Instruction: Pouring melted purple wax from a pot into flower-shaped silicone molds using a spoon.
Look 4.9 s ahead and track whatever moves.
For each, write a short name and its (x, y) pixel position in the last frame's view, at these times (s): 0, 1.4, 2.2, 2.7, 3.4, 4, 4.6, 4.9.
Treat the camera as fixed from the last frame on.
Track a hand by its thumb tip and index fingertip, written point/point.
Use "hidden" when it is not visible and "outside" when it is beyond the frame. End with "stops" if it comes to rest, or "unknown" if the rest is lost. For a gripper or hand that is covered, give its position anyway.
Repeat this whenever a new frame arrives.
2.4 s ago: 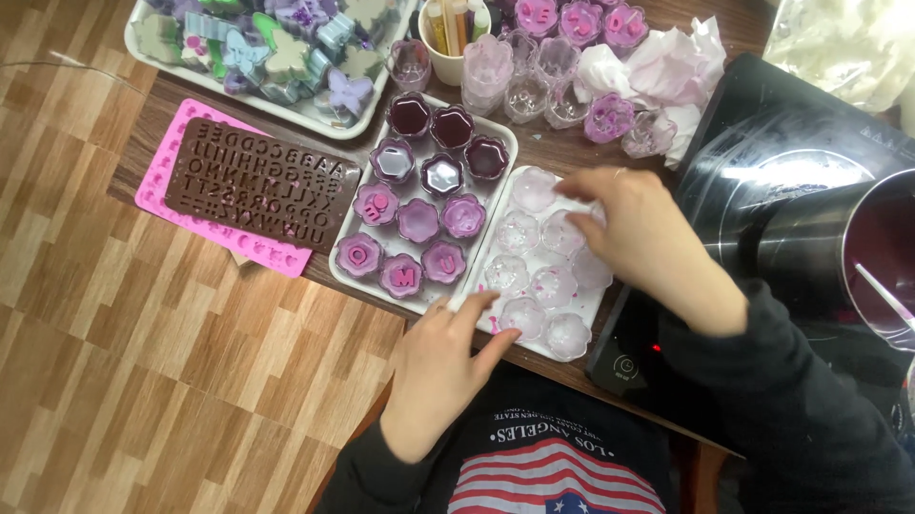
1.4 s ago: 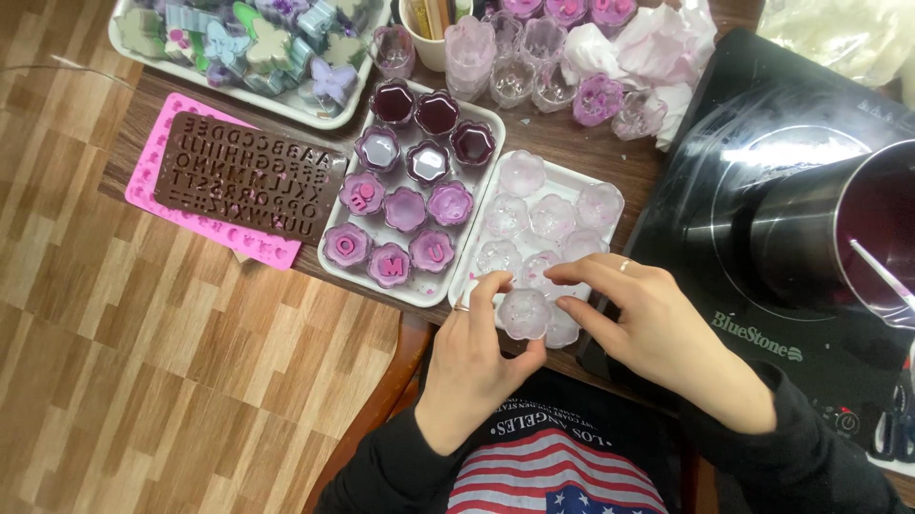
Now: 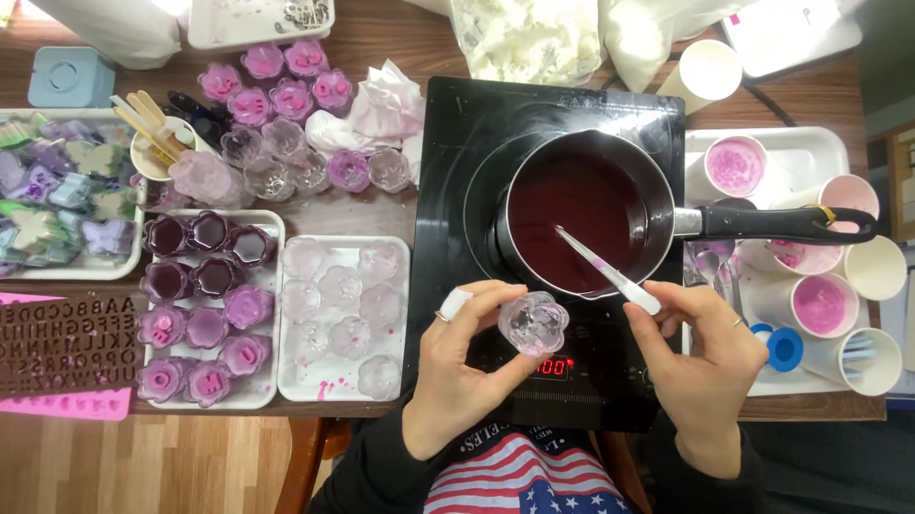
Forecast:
clear flower-shaped cup mold: (533, 323) (521, 294) (520, 288) (521, 291) stops
long metal spoon: (600, 266) (627, 249) (640, 246) (642, 280) (638, 315) (647, 257) (623, 248) (637, 247)
left hand: (543, 352)/(521, 290) (536, 322)/(505, 263) (535, 314)/(505, 260) (538, 315)/(505, 258) (538, 314)/(508, 260) (540, 319)/(504, 259) stops
right hand: (629, 308)/(655, 283) (707, 256)/(696, 255) (758, 269)/(745, 275) (774, 282)/(752, 284) (772, 352)/(767, 339) (746, 279)/(729, 284) (729, 263)/(709, 266) (756, 267)/(741, 274)

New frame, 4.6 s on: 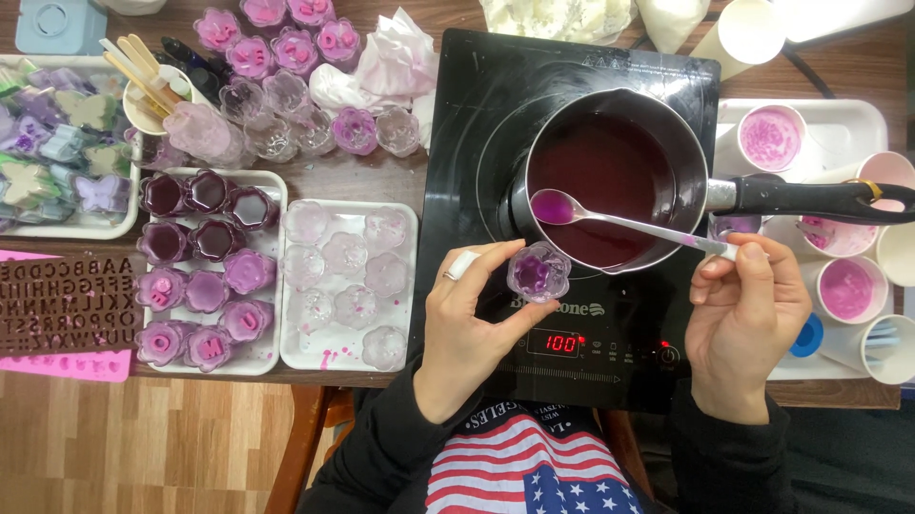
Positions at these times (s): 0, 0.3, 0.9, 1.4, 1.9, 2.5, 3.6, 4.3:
long metal spoon: (640, 227) (656, 227) (651, 277) (655, 301) (668, 233) (640, 228) (645, 285) (675, 243)
right hand: (754, 246)/(732, 248) (783, 251)/(766, 258) (776, 291)/(758, 297) (800, 344)/(783, 338) (777, 264)/(755, 264) (747, 248)/(729, 247) (770, 305)/(751, 311) (821, 280)/(792, 288)

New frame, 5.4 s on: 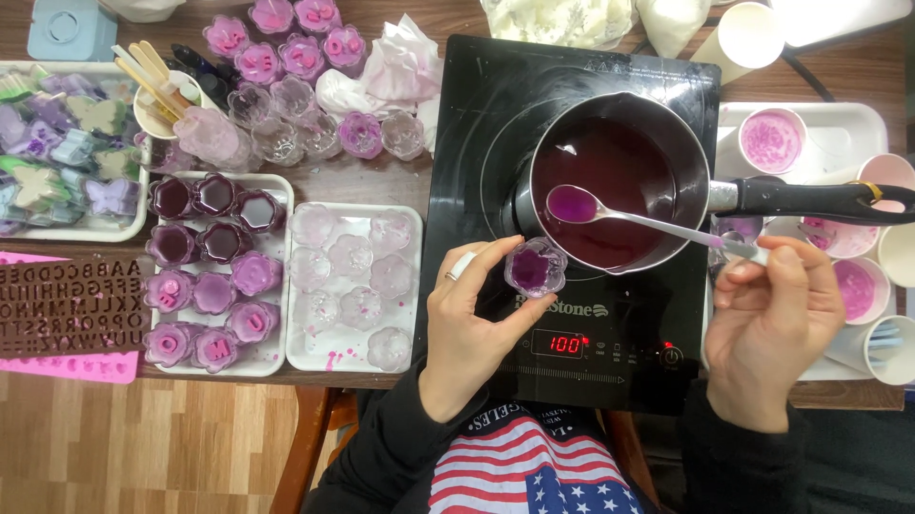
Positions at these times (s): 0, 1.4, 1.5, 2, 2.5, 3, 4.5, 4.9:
long metal spoon: (662, 226) (672, 231) (675, 233) (646, 238) (656, 231) (645, 280) (643, 225) (661, 240)
right hand: (780, 256)/(765, 262) (796, 266)/(773, 272) (788, 264)/(767, 266) (742, 249)/(725, 252) (773, 258)/(759, 264) (772, 292)/(752, 300) (753, 243)/(733, 248) (789, 264)/(773, 274)

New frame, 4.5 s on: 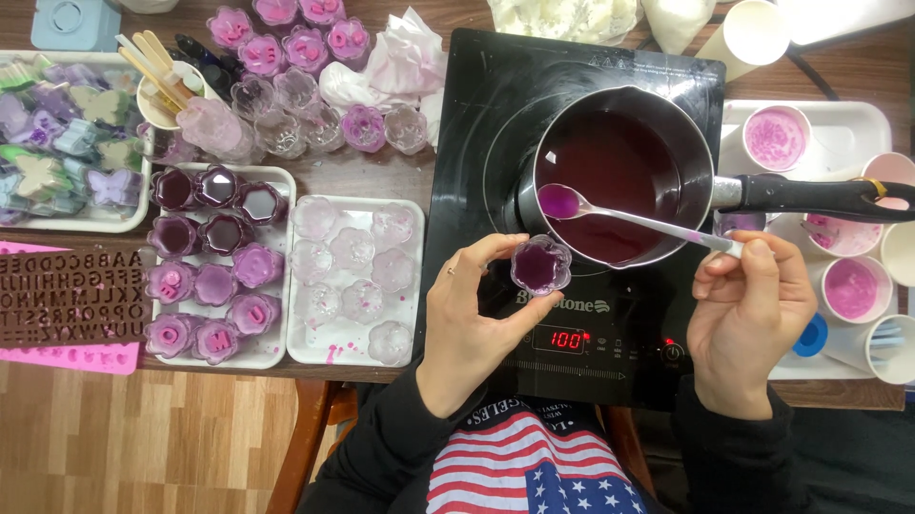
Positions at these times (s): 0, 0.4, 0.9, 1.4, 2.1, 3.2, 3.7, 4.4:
long metal spoon: (648, 223) (666, 238) (655, 288) (677, 243) (646, 224) (653, 285) (681, 268) (646, 235)
right hand: (760, 242)/(739, 246) (796, 263)/(779, 272) (785, 304)/(764, 308) (826, 278)/(798, 277) (758, 241)/(737, 244) (785, 302)/(768, 290) (828, 292)/(805, 297) (744, 248)/(727, 251)

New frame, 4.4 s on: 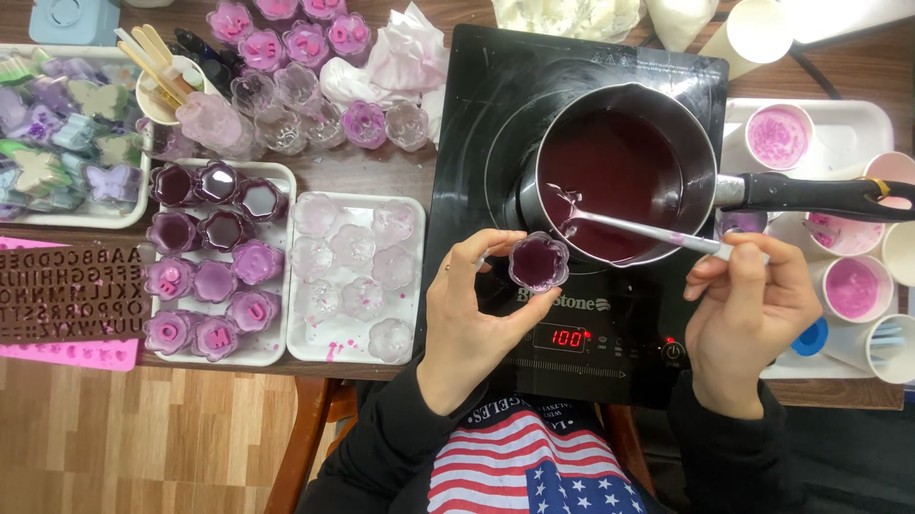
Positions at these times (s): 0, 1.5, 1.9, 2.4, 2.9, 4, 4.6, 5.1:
long metal spoon: (648, 230) (648, 300) (679, 234) (653, 230) (655, 214) (648, 297) (659, 223) (647, 211)
right hand: (747, 243)/(729, 247) (780, 344)/(781, 327) (825, 273)/(797, 271) (747, 247)/(731, 248) (768, 242)/(748, 246) (786, 348)/(783, 332) (752, 250)/(739, 246) (762, 232)/(741, 236)

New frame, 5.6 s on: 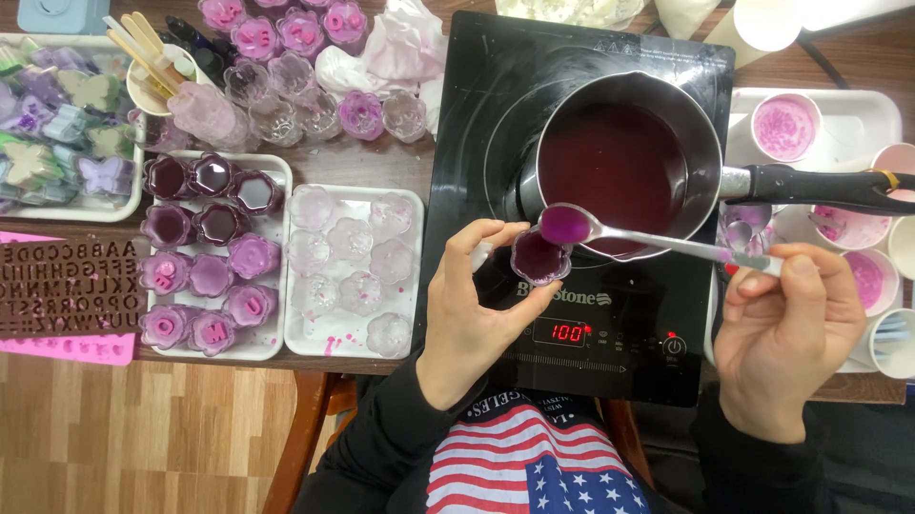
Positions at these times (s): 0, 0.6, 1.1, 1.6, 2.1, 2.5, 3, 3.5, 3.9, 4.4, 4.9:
long metal spoon: (665, 241) (651, 296) (685, 216) (649, 223) (658, 207) (670, 233) (656, 279) (686, 239) (664, 225) (651, 215) (670, 211)
right hand: (797, 264)/(779, 272) (792, 325)/(786, 318) (822, 255)/(797, 263) (747, 234)/(729, 237) (774, 237)/(756, 241) (804, 261)/(786, 267) (785, 291)/(765, 291) (837, 270)/(805, 278) (767, 247)/(748, 248) (763, 234)/(742, 236) (797, 246)/(780, 253)

